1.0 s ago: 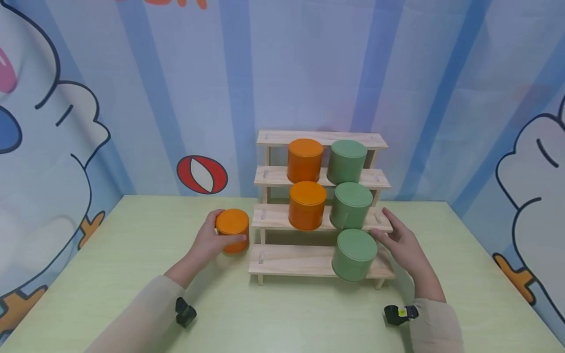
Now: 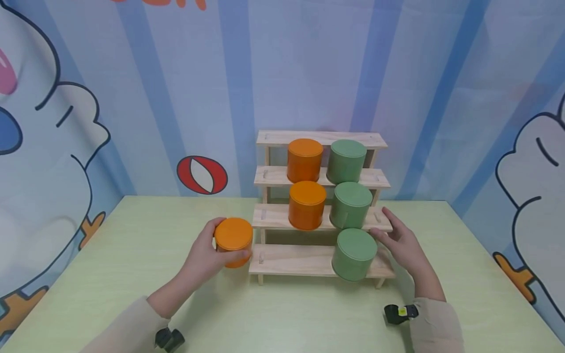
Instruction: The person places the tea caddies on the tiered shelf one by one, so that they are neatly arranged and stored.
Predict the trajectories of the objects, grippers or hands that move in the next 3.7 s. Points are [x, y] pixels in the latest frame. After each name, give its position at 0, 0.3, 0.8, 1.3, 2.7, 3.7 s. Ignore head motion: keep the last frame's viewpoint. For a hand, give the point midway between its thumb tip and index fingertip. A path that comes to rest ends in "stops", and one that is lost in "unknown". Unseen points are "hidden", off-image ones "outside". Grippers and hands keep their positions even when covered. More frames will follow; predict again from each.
orange tea caddy: [234, 241] [237, 245] [251, 251] [269, 254] [309, 254] hidden
left hand: [241, 229] [244, 233] [258, 239] [275, 242] [311, 241] unknown

